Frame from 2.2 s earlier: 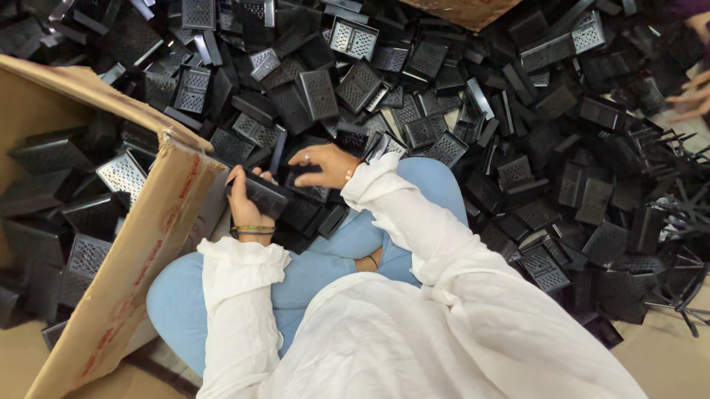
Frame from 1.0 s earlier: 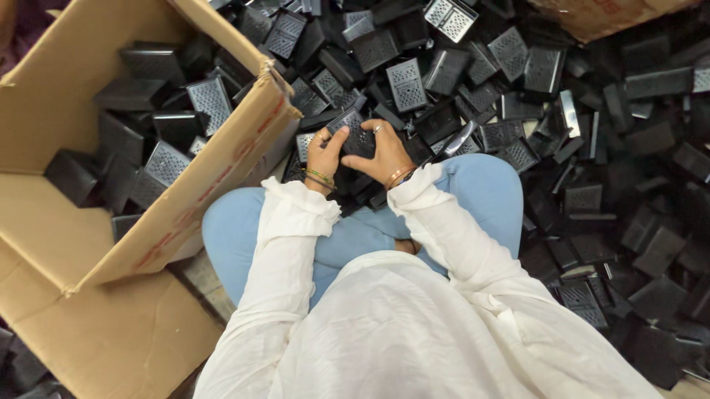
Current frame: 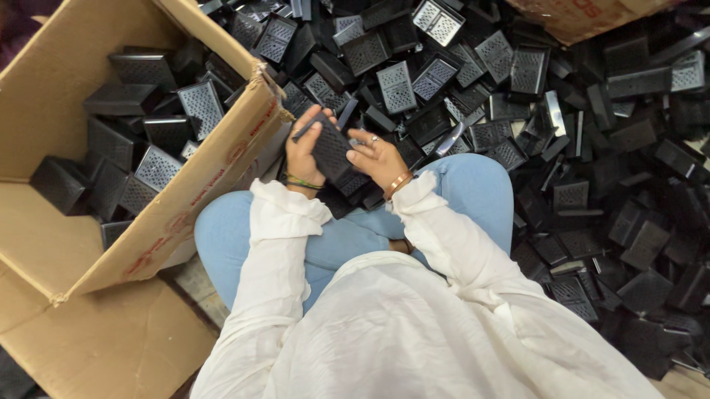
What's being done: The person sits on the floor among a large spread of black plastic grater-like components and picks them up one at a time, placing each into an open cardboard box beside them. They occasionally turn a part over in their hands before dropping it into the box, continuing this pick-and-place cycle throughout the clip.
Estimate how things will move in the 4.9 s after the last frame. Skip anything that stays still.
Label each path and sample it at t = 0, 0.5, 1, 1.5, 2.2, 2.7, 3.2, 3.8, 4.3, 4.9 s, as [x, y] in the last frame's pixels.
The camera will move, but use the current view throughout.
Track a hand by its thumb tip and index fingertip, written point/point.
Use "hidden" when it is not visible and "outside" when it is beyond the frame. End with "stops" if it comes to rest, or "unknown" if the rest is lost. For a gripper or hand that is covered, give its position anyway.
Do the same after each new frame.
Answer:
black plastic grater tray: [325, 145] [162, 75] [172, 62] stops
black perforated grater plate: [330, 149] [167, 80] hidden hidden hidden hidden hidden hidden hidden hidden
black plastic grater tray: hidden [381, 120] [342, 138] [326, 162] [339, 146] [340, 154] [331, 150] [164, 109] stops
black perforated grater plate: hidden hidden hidden hidden [350, 144] [349, 162] [336, 152] hidden hidden hidden
black plastic grater tray: hidden hidden hidden hidden hidden hidden hidden [394, 83] [310, 147] [321, 160]
left hand: [317, 126]/[318, 108] [134, 112]/[190, 61] [365, 165]/[332, 118] [326, 141]/[321, 127] [305, 128]/[333, 129] [336, 139]/[335, 122] [336, 136]/[337, 124] [320, 133]/[331, 128] [319, 133]/[306, 109] [315, 124]/[317, 118]
right hand: [349, 157]/[348, 136] [377, 136]/[389, 112] [377, 159]/[377, 148] [468, 94]/[472, 79] [344, 167]/[357, 141] [336, 179]/[343, 150] [359, 158]/[353, 148] [393, 98]/[404, 92] [467, 99]/[485, 72] [488, 76]/[490, 77]

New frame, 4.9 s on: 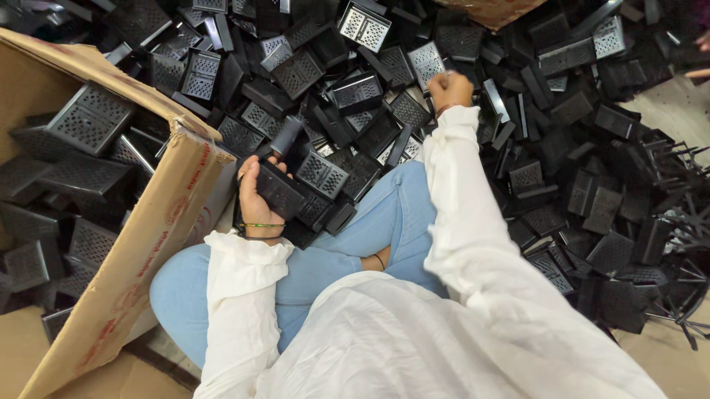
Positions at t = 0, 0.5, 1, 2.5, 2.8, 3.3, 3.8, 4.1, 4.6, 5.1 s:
black plastic grater tray: [277, 190] [278, 186] [286, 171] [48, 230] [55, 258] [55, 258] [55, 258] [55, 258] [55, 258] hidden
black perforated grater plate: hidden [403, 98] [292, 177] [40, 239] hidden hidden hidden hidden hidden hidden
black plastic grater tray: hidden hidden [347, 100] [346, 93] [268, 167] [278, 175] [295, 165] [299, 166] [278, 181] [275, 205]
black perforated grater plate: hidden hidden hidden hidden hidden [396, 55] [396, 57] [396, 53] [341, 115] [320, 187]
left hand: [254, 165]/[256, 158] [234, 162]/[263, 152] [236, 166]/[269, 150] [128, 198]/[172, 146] [300, 174]/[240, 142] [269, 160]/[268, 139] [287, 156]/[286, 138] [292, 154]/[288, 139] [269, 164]/[260, 146] [255, 174]/[252, 166]
right hand: [422, 80]/[424, 80] [402, 109]/[419, 73] [286, 198]/[284, 170] [350, 109]/[355, 96] [321, 183]/[309, 167] [398, 59]/[428, 59] [410, 20]/[425, 29] [388, 47]/[404, 24] [356, 124]/[343, 97] [333, 204]/[338, 195]

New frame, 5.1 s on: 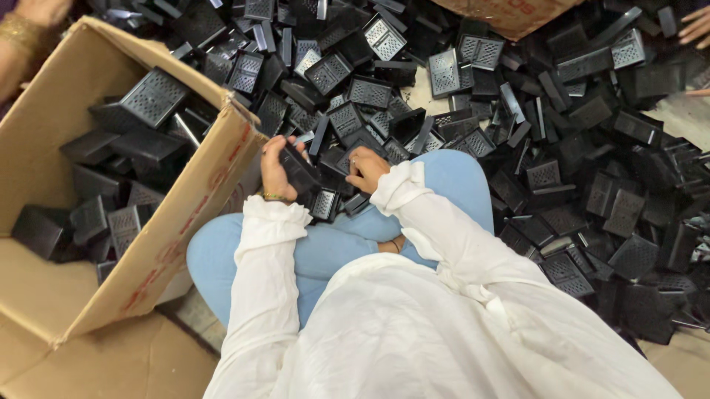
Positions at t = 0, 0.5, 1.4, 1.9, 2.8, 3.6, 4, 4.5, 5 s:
black plastic grater tray: [297, 170] [323, 198] [312, 158] [307, 160] [93, 179] hidden hidden hidden hidden
black perforated grater plate: [338, 164] [341, 181] [325, 159] [310, 162] [93, 179] hidden hidden hidden hidden
black plastic grater tray: hidden hidden hidden hidden hidden [309, 172] [313, 158] [316, 159] [309, 154]
black perforated grater plate: hidden hidden hidden hidden [356, 133] [321, 160] [324, 154] [328, 163] [313, 156]
left hand: [282, 144]/[280, 138] [327, 167]/[331, 170] [275, 138]/[314, 131] [298, 143]/[298, 127] [331, 171]/[332, 146] [301, 158]/[295, 148] [271, 144]/[302, 130] [308, 143]/[308, 133] [293, 135]/[306, 128]
right hand: [349, 181]/[355, 172] [341, 154]/[345, 144] [318, 177]/[320, 149] [331, 165]/[322, 153] [360, 149]/[361, 142] [332, 163]/[331, 152] [324, 173]/[327, 147] [320, 179]/[322, 154] [339, 157]/[330, 150]

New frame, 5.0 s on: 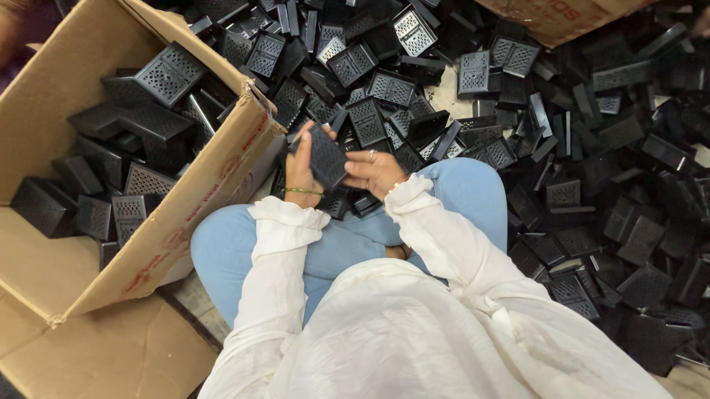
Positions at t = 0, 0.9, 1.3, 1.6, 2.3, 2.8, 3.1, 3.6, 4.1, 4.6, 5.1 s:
black plastic grater tray: [322, 156] [184, 165] stops
black plastic grater tray: hidden [337, 121] [306, 158] [312, 159] [317, 167] [316, 169] [319, 170] [337, 181] [337, 184] [341, 166] [329, 162]
black perforated grater plate: hidden hidden hidden hidden hidden hidden [453, 129] [359, 138] [349, 140] [355, 148] [339, 163]
left hand: [307, 136]/[321, 129] [310, 146]/[299, 139] [303, 144]/[302, 134] [301, 143]/[298, 129] [295, 137]/[299, 133] [297, 141]/[302, 136] [301, 141]/[306, 137] [336, 154]/[340, 142] [334, 150]/[342, 145] [349, 156]/[318, 130] [316, 153]/[321, 131]
right hand: [352, 161]/[344, 153] [325, 141]/[340, 142] [369, 144]/[374, 127] [430, 129]/[428, 110] [386, 154]/[392, 133] [474, 149]/[490, 117] [452, 138]/[463, 118] [383, 136]/[380, 131] [360, 153]/[357, 142] [353, 157]/[365, 136] [332, 177]/[334, 155]

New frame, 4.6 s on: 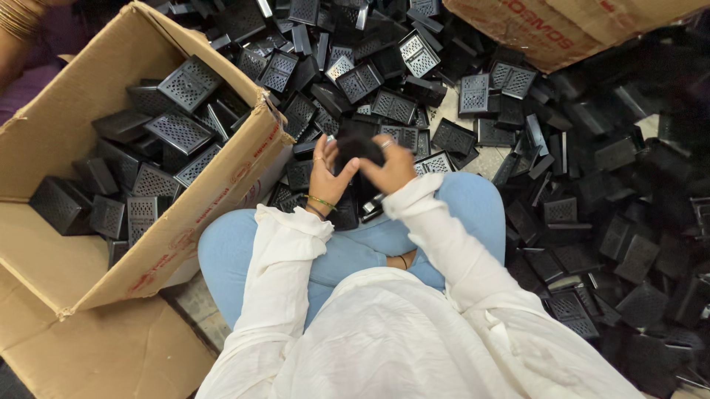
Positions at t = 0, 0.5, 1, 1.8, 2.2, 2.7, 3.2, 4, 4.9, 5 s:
black plastic grater tray: [346, 172] [335, 168] [334, 167] [333, 171] [300, 135] [115, 135] hidden hidden hidden hidden
black perforated grater plate: [361, 155] [345, 170] [344, 169] [336, 172] [300, 135] [115, 135] hidden hidden hidden hidden
black plastic grater tray: hidden hidden hidden hidden hidden hidden [342, 207] [337, 184] [328, 170] [332, 175]
left hand: [355, 163]/[326, 137] [322, 159]/[328, 139] [306, 149]/[325, 141] [316, 149]/[327, 140] [305, 138]/[300, 129] [330, 162]/[328, 155] [353, 196]/[325, 171] [337, 163]/[329, 152] [328, 150]/[320, 140] [331, 152]/[322, 146]
right hand: [359, 164]/[371, 144] [338, 182]/[340, 162] [336, 188]/[340, 168] [358, 171]/[350, 162] [378, 163]/[375, 154] [393, 165]/[399, 152] [382, 186]/[379, 161] [411, 145]/[410, 132] [457, 151]/[460, 142] [458, 152]/[462, 144]

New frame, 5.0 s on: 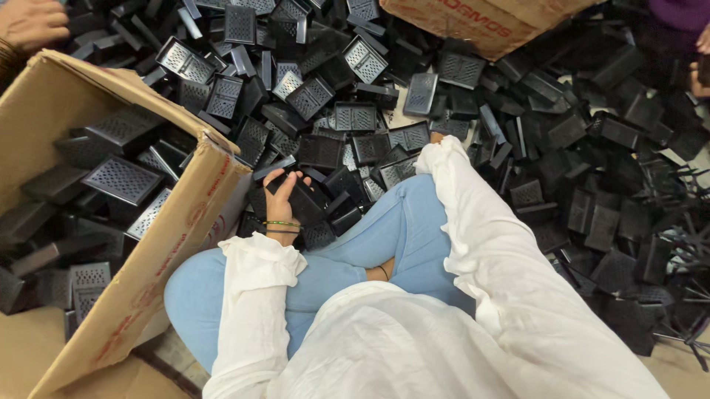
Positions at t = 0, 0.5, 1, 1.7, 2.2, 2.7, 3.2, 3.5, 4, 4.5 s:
black plastic grater tray: [297, 197] [307, 206] [293, 191] [291, 193] [299, 195] [304, 168] [208, 173] [139, 177] stops
black perforated grater plate: hidden [394, 133] [308, 192] [303, 191] [306, 197] [304, 168] hidden hidden hidden hidden
black plastic grater tray: hidden hidden hidden hidden hidden hidden hidden [342, 200] [311, 210] [314, 216]
black perforated grater plate: hidden hidden hidden hidden hidden hidden hidden [497, 129] [494, 130] [342, 154]
left hand: [291, 175]/[281, 170] [307, 178]/[302, 171] [293, 175]/[291, 163] [256, 175]/[289, 159] [288, 173]/[289, 160] [314, 192]/[307, 177] [210, 186]/[238, 179] [305, 187]/[326, 190] [301, 191]/[304, 172] [310, 183]/[311, 174]
right hand: [421, 153]/[424, 144] [393, 137]/[396, 126] [300, 209]/[309, 185] [301, 209]/[302, 184] [307, 205]/[303, 181] [333, 181]/[329, 167] [411, 149]/[418, 142] [361, 182]/[361, 171] [480, 155]/[515, 131] [346, 145]/[352, 132]

